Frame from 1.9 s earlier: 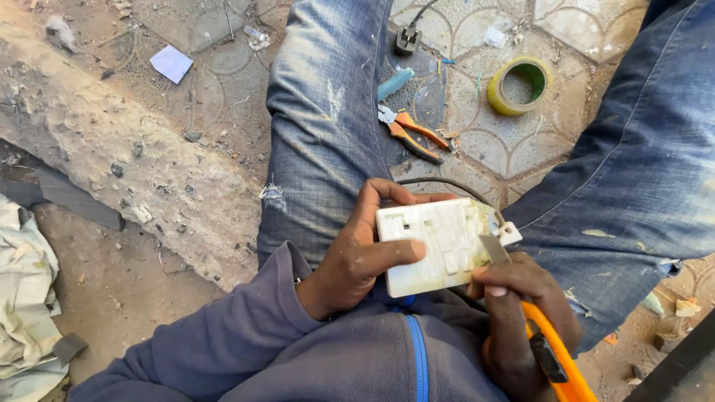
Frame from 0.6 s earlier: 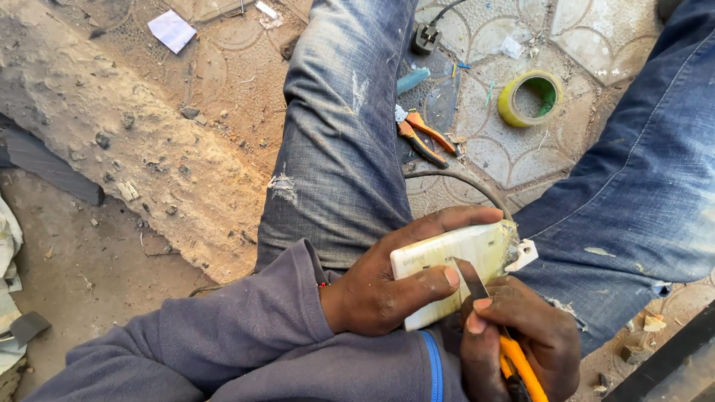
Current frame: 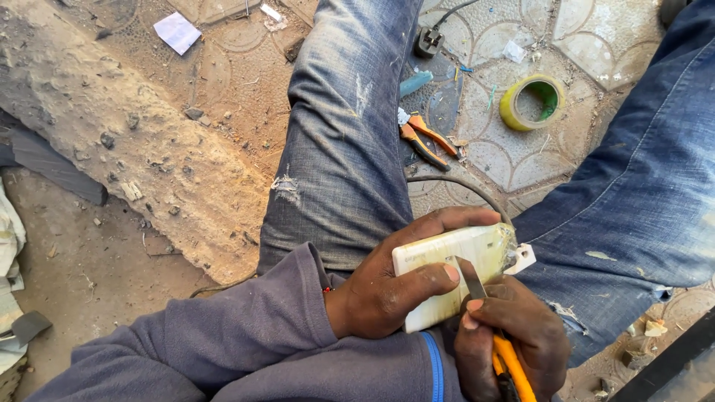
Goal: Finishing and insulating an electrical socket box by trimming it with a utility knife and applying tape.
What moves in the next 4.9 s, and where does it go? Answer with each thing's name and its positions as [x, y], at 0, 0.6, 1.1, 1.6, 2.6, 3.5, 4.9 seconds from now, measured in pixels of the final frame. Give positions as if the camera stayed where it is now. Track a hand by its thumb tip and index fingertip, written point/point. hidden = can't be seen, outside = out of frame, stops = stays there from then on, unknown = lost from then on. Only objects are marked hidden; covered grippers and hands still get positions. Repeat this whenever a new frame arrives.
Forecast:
left hand: [444, 283]/[490, 219] [439, 281]/[491, 219] [438, 282]/[491, 223] [436, 279]/[489, 218] [433, 240]/[494, 223] stops

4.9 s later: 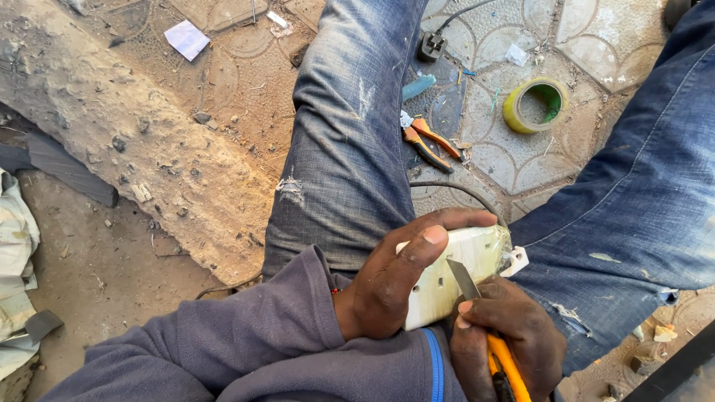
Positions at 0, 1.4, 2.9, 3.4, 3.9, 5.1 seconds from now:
white taped electrical socket box: [457, 272] [456, 278] [456, 276] [455, 275] [433, 282] [450, 300]
orange utility knife: [497, 352] [537, 354] [565, 321] [570, 321] [652, 297] [677, 318]
left hand: [432, 239]/[491, 221] [434, 246]/[490, 234] [445, 251]/[490, 230] [438, 238]/[487, 230] [440, 252]/[467, 257] [468, 245]/[447, 254]
right hand: [463, 324]/[471, 317] [492, 323]/[503, 315] [513, 293]/[497, 271] [525, 299]/[509, 277] [596, 269]/[567, 249] [619, 294]/[597, 275]

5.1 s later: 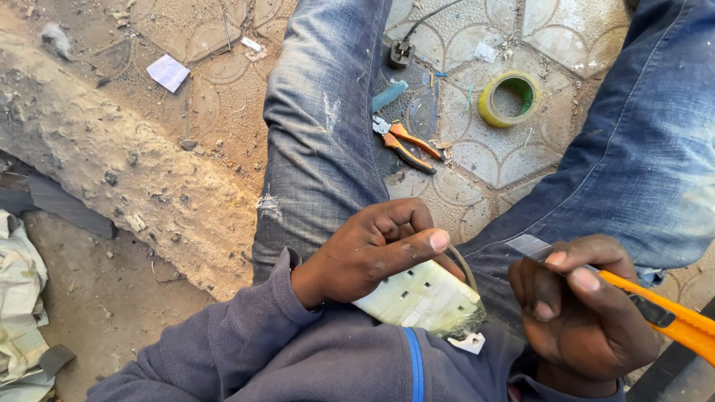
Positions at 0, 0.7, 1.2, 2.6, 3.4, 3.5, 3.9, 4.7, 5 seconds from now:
white taped electrical socket box: [422, 299] [415, 275] [444, 221] [453, 209] [447, 217] [446, 218] [459, 187] [464, 182] [459, 181]
orange utility knife: [639, 298] [556, 315] [564, 306] [566, 296] [565, 247] [558, 249] [585, 253] [583, 281] [567, 279]
left hand: [435, 243]/[416, 254] [428, 197]/[421, 214] [477, 139]/[469, 158] [456, 211]/[460, 168] [444, 216]/[467, 168] [443, 215]/[464, 171] [452, 173]/[459, 100] [473, 181]/[468, 105] [464, 183]/[461, 116]
right hand: [585, 279]/[560, 262] [483, 254]/[477, 236] [483, 231]/[477, 237] [488, 228]/[492, 220] [467, 213]/[480, 214] [465, 214]/[474, 213] [485, 194]/[485, 189] [513, 188]/[502, 191] [502, 190]/[497, 191]

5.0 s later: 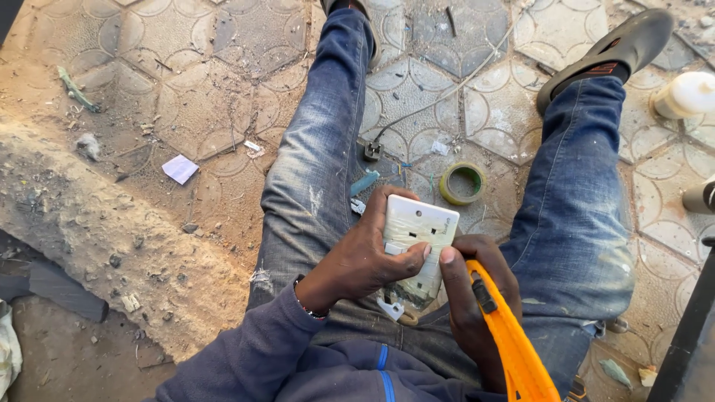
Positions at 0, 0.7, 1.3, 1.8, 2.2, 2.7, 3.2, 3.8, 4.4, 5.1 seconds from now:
white taped electrical socket box: [416, 252] [410, 249] [406, 252] [399, 261] [393, 262] [394, 265] [396, 271] stops
orange utility knife: [506, 329] [493, 320] [487, 322] [512, 325] [503, 347] [462, 365] [459, 367] [457, 373] [467, 371] [488, 369]
left hand: [419, 254]/[412, 203] [417, 253]/[414, 209] [413, 255]/[403, 217] [399, 227]/[431, 204] [386, 224]/[428, 201] [388, 238]/[430, 206] [391, 240]/[439, 212] stops
right hand: [448, 258]/[445, 259] [440, 258]/[438, 255] [436, 257]/[436, 258] [451, 251]/[449, 228] [477, 326]/[526, 299] [431, 337]/[453, 327] [429, 342]/[454, 334] [427, 346]/[456, 340] [441, 347]/[470, 342] [457, 352]/[475, 335]

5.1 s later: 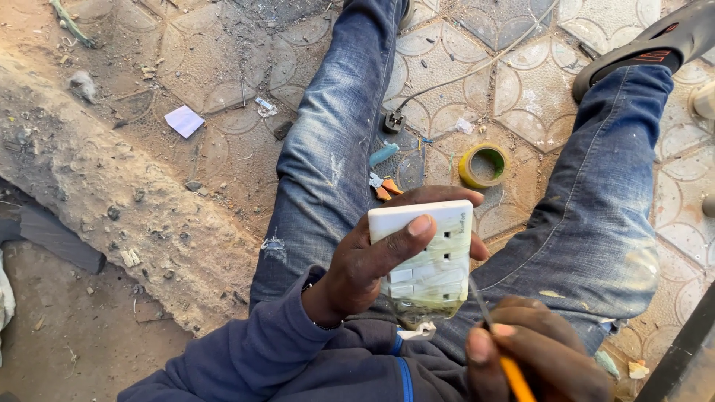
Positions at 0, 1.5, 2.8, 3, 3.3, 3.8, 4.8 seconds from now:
orange utility knife: [507, 364] [505, 355] [503, 355] [509, 355] [496, 355] [507, 359] [495, 356]
left hand: [425, 229]/[473, 199] [433, 243]/[467, 194] [447, 255]/[478, 200] [438, 247]/[471, 197] [440, 248]/[474, 198] stops
right hand: [474, 344]/[497, 329] [459, 325]/[477, 295] [460, 317]/[474, 291] [471, 320]/[486, 298] [456, 325]/[473, 299] [466, 324]/[485, 299] [456, 320]/[472, 295]

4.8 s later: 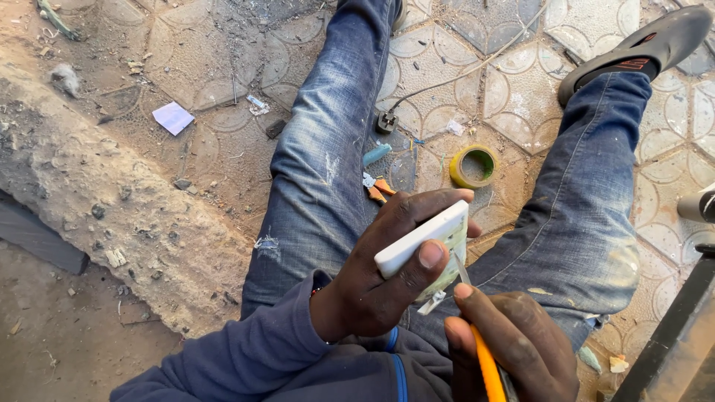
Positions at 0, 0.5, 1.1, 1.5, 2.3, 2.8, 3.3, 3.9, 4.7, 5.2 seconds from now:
white taped electrical socket box: [428, 252] [433, 256] [429, 252] [416, 252] [422, 268] stops
orange utility knife: [486, 352] [481, 354] [597, 311] [563, 334] [545, 339] [541, 344] [533, 343] [531, 353] [549, 340] [522, 358]
left hand: [436, 250]/[463, 198] [446, 260]/[472, 202] [437, 247]/[465, 199] [410, 205]/[450, 187] [425, 226]/[463, 216] [424, 230]/[463, 216] [428, 228]/[465, 218] [428, 230]/[465, 221] [424, 226]/[459, 217] [423, 226]/[460, 217]
right hand: [447, 317]/[463, 292] [441, 319]/[458, 295] [551, 285]/[534, 268] [529, 325]/[530, 299] [498, 315]/[518, 295] [500, 326]/[511, 305] [493, 327]/[505, 305] [482, 324]/[483, 304] [521, 329]/[530, 298] [488, 340]/[503, 315]

